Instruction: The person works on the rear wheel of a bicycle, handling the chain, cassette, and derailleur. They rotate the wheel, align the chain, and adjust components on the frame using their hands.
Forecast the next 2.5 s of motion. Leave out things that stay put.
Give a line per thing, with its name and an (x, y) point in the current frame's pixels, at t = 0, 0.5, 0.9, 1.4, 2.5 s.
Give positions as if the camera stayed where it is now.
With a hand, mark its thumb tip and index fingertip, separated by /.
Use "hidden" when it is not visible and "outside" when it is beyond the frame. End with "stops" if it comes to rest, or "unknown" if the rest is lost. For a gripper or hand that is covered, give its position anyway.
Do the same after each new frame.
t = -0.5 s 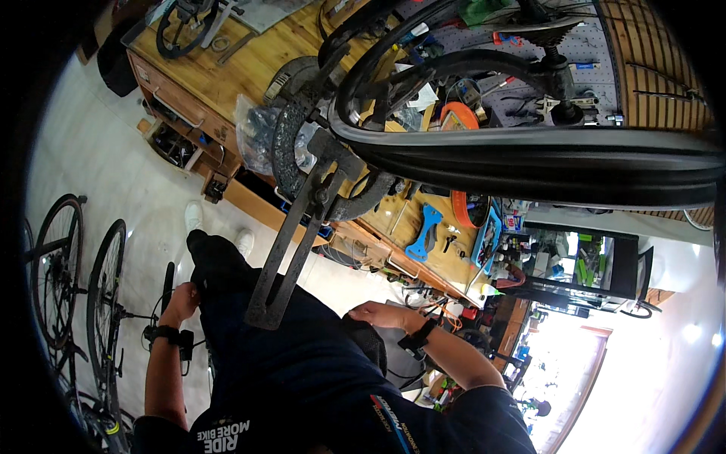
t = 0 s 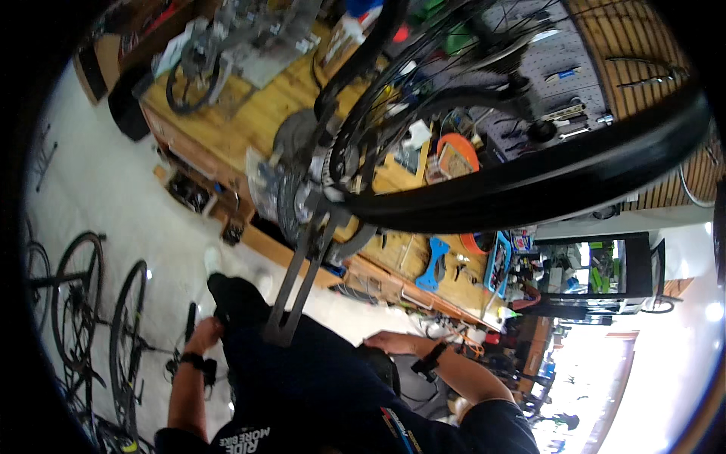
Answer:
left hand: (219, 331)/(217, 333) (218, 326)/(217, 325) (218, 326)/(214, 326) (216, 323)/(213, 326) (256, 252)/(257, 225)

